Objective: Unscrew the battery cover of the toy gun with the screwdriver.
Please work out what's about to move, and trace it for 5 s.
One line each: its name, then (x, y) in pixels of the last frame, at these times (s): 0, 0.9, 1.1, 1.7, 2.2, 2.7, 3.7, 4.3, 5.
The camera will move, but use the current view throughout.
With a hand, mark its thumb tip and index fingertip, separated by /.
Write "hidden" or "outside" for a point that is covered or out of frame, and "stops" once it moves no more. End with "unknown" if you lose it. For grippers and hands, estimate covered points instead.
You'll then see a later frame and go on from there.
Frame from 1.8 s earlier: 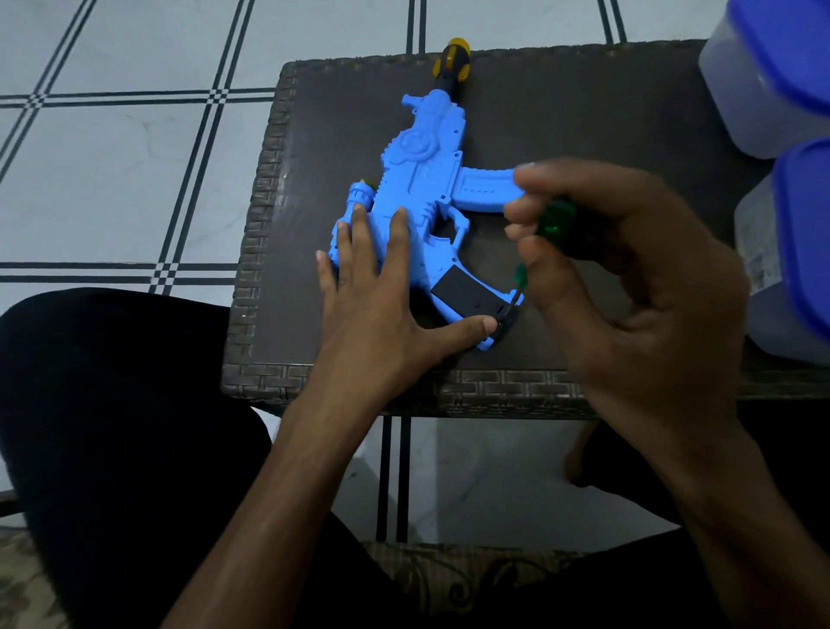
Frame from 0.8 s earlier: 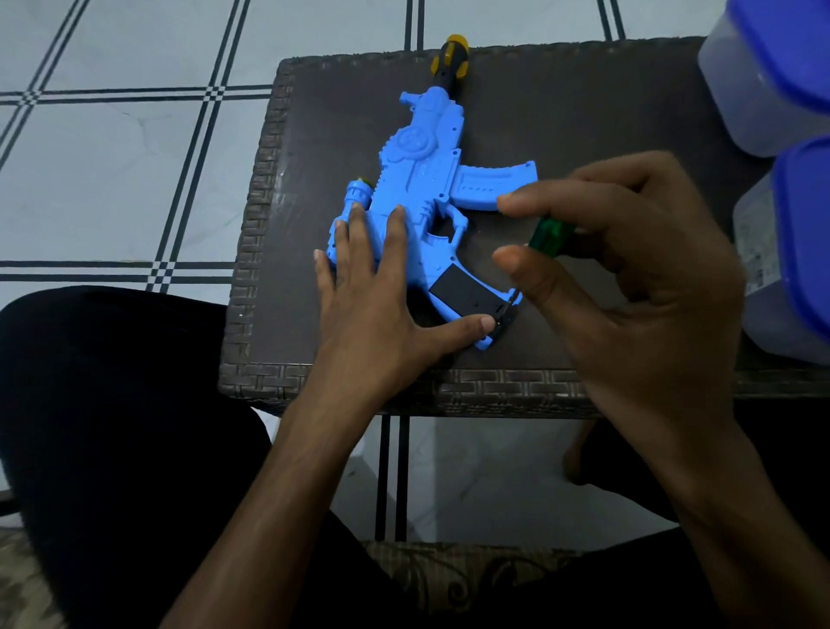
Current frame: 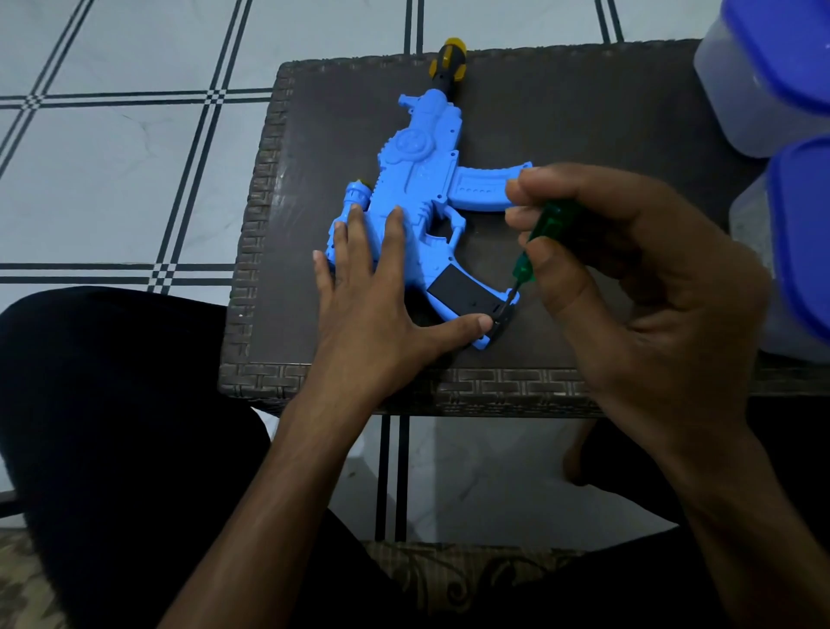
blue toy gun: (412, 205) (411, 202) (410, 204) (410, 202) (409, 202) (411, 203) (411, 204) (411, 206) (466, 117)
green-handled screwdriver: (532, 253) (536, 244) (531, 242) (537, 252) (547, 238) (543, 252) (634, 199) (633, 230) outside
left hand: (493, 318)/(396, 198) (491, 319)/(396, 197) (491, 317)/(396, 198) (491, 319)/(394, 196) (492, 318)/(396, 197) (493, 319)/(396, 197) (490, 320)/(396, 200) (448, 278)/(364, 194) (451, 165)/(390, 6)
right hand: (536, 242)/(537, 184) (511, 249)/(513, 216) (535, 240)/(542, 183) (547, 245)/(528, 211) (537, 249)/(529, 202) (546, 246)/(525, 208) (652, 184)/(652, 129) (607, 246)/(592, 221) (524, 25)/(513, 53)

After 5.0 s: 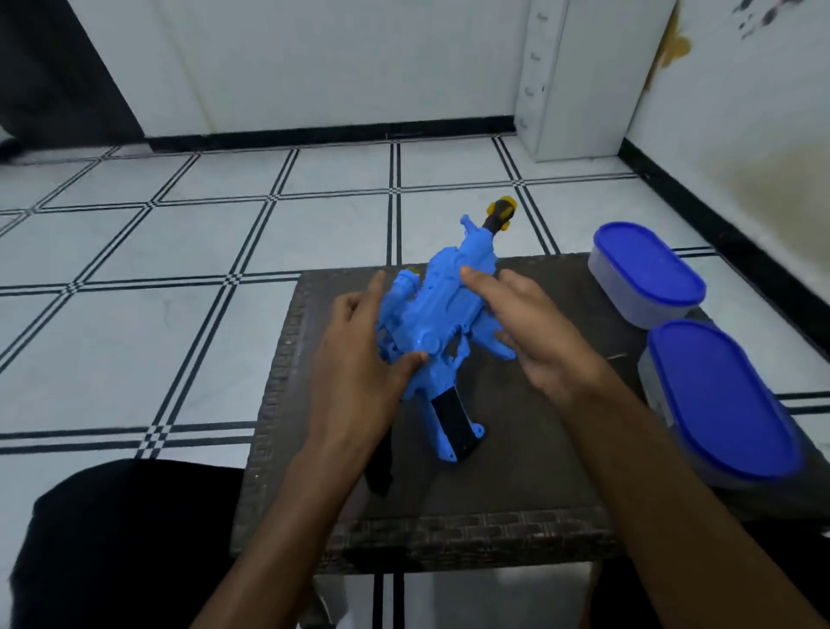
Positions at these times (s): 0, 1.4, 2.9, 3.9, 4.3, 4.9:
blue toy gun: (434, 322) (427, 261) (480, 317) (428, 365) (424, 375) (432, 370)
green-handled screwdriver: (612, 357) (612, 357) (612, 357) (612, 357) (612, 357) (554, 386)
left hand: (427, 352)/(385, 269) (398, 309)/(371, 250) (453, 363)/(465, 365) (401, 381)/(379, 350) (410, 403)/(400, 365) (453, 442)/(430, 376)
right hand: (465, 273)/(461, 283) (471, 234)/(506, 198) (509, 302)/(521, 294) (471, 366)/(472, 336) (517, 351)/(495, 333) (547, 397)/(536, 377)

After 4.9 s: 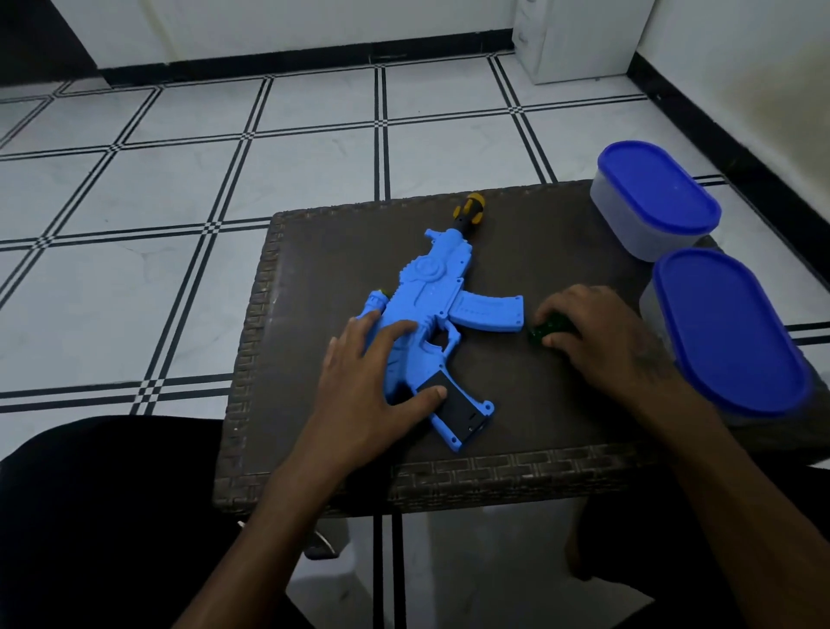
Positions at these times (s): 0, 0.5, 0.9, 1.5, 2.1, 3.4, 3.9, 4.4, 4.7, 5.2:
green-handled screwdriver: (551, 327) (494, 335) (495, 350) (482, 366) (482, 372) (476, 385) (480, 374) (495, 372) (572, 306) (574, 304)
tiny screw: hidden hidden hidden hidden hidden hidden hidden (466, 420) (514, 349) (521, 336)
left hand: (442, 390)/(416, 322) (456, 397)/(414, 321) (456, 397)/(415, 320) (455, 396)/(414, 321) (453, 393)/(415, 324) (460, 407)/(416, 320) (462, 409)/(416, 319) (464, 409)/(417, 320) stops
right hand: (542, 340)/(531, 319) (487, 349)/(478, 298) (490, 362)/(482, 322) (486, 366)/(474, 330) (479, 379)/(464, 355) (484, 380)/(457, 350) (473, 381)/(480, 317) (501, 371)/(524, 294) (577, 289)/(609, 237) (569, 308)/(575, 289)

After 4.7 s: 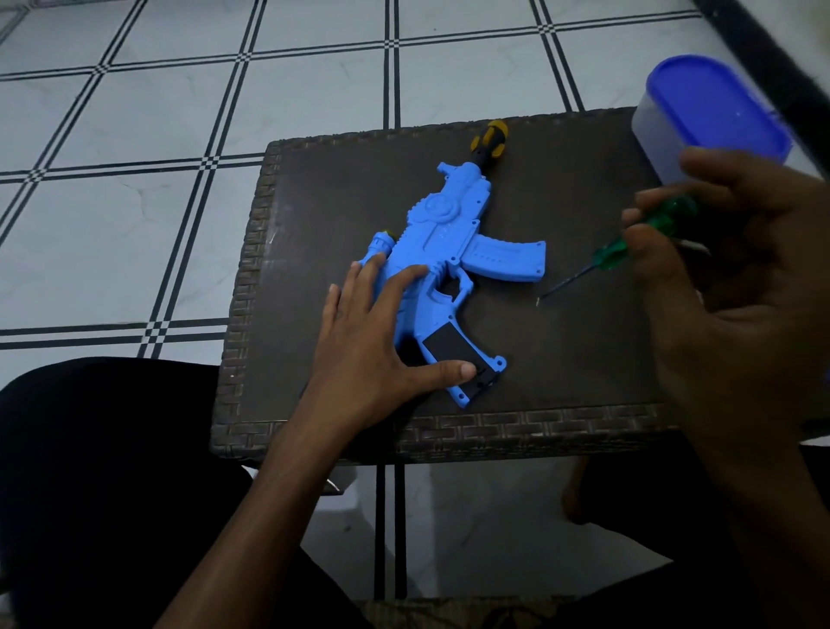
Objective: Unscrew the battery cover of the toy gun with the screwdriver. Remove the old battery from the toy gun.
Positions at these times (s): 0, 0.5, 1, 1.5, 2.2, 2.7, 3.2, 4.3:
blue toy gun: (425, 257) (427, 258) (425, 259) (419, 263) (373, 252) stops
green-handled screwdriver: (616, 250) (610, 250) (601, 279) (584, 283) (584, 283) (584, 283) (584, 283) (598, 264)
black battery cover: (456, 354) (456, 354) (456, 354) (457, 359) (413, 331) (414, 328) (434, 322) (536, 350)
tiny screw: (538, 301) (543, 286) (546, 277) stops
left hand: (474, 368)/(424, 266) (476, 371)/(426, 266) (432, 321)/(418, 266) (415, 327)/(403, 270) (389, 294)/(351, 244) (392, 293)/(353, 246) (390, 295)/(352, 250) (433, 353)/(431, 309)
right hand: (622, 231)/(671, 164) (602, 255)/(613, 233) (605, 294)/(597, 273) (453, 373)/(471, 333) (414, 307)/(443, 324) (416, 309)/(441, 327) (416, 329)/(443, 329) (610, 286)/(629, 253)

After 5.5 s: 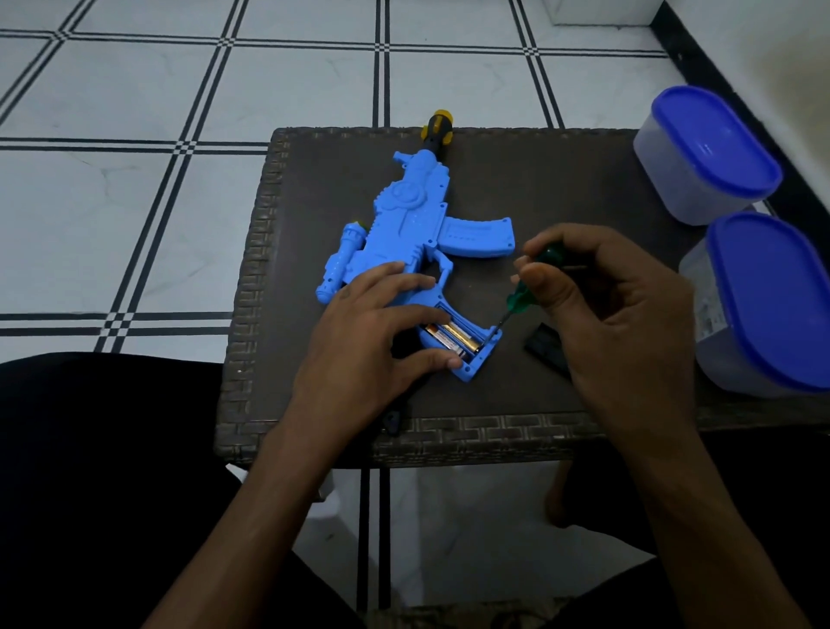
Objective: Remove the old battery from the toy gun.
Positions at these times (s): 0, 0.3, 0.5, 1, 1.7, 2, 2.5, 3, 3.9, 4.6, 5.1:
green-handled screwdriver: (521, 296) (566, 344) (575, 385) (599, 366) (517, 331) (615, 288) (630, 289) (546, 290) (520, 317) (536, 336) (510, 307)
gold and white AA battery: (462, 336) (462, 336) (462, 336) (462, 336) (461, 331) (551, 278) (584, 272) stops
left hand: (458, 358)/(447, 314) (457, 358)/(444, 314) (457, 358)/(446, 313) (460, 359)/(451, 316) (452, 361)/(436, 279) (455, 358)/(431, 288) (463, 355)/(433, 309) (459, 354)/(443, 328) stops
right hand: (528, 261)/(530, 242) (596, 335)/(607, 325) (628, 400)/(627, 393) (658, 322)/(647, 307) (473, 344)/(479, 330) (560, 291)/(567, 280) (592, 287)/(605, 274) (558, 251)/(556, 228) (514, 296)/(524, 286) (560, 316)/(578, 318) (500, 288)/(503, 283)

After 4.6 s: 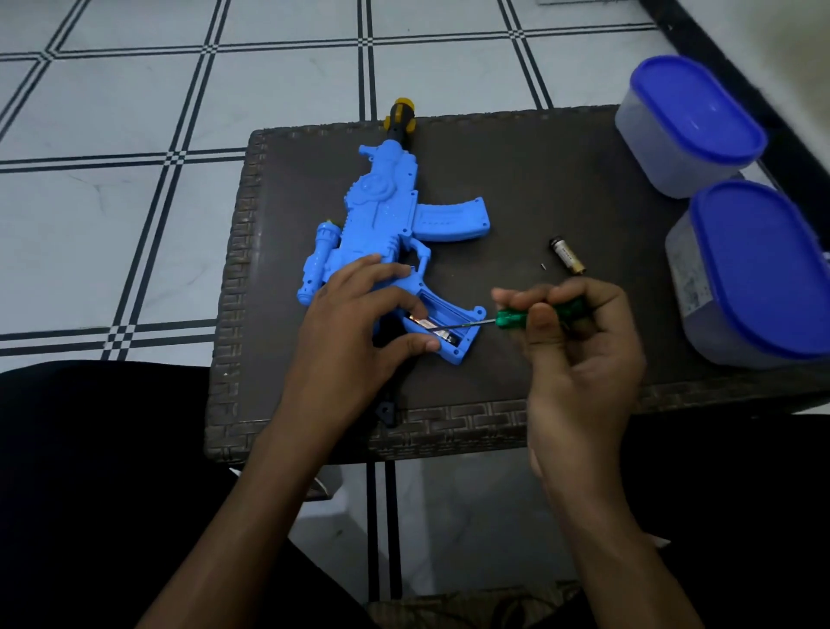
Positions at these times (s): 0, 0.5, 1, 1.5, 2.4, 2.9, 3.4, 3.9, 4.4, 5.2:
blue toy gun: (371, 237) (370, 238) (369, 237) (370, 238) (367, 239) (369, 240) (377, 241) (365, 167) (361, 247) (356, 245)
green-handled screwdriver: (512, 319) (482, 292) (542, 325) (569, 270) (469, 311) (618, 275) (613, 267) (526, 263) (480, 279) (437, 249)
gold and white AA battery: (436, 329) (436, 329) (436, 329) (436, 329) (421, 315) (565, 270) (565, 280) hidden hidden (566, 289)
gold and white AA battery: hidden hidden hidden hidden hidden hidden hidden (408, 304) (408, 304) (410, 333)
left hand: (439, 342)/(422, 315) (440, 344)/(422, 314) (440, 340)/(425, 313) (439, 343)/(416, 264) (433, 338)/(413, 266) (434, 337)/(393, 256) (388, 328)/(363, 246) (339, 288)/(353, 203) (366, 328)/(360, 263) (417, 331)/(395, 308)
right hand: (535, 297)/(551, 298) (470, 273)/(471, 268) (564, 301)/(582, 301) (535, 281)/(518, 267) (424, 314)/(417, 311) (570, 282)/(586, 263) (581, 274)/(574, 248) (531, 213)/(549, 209) (489, 240)/(509, 242) (429, 197)/(434, 204)

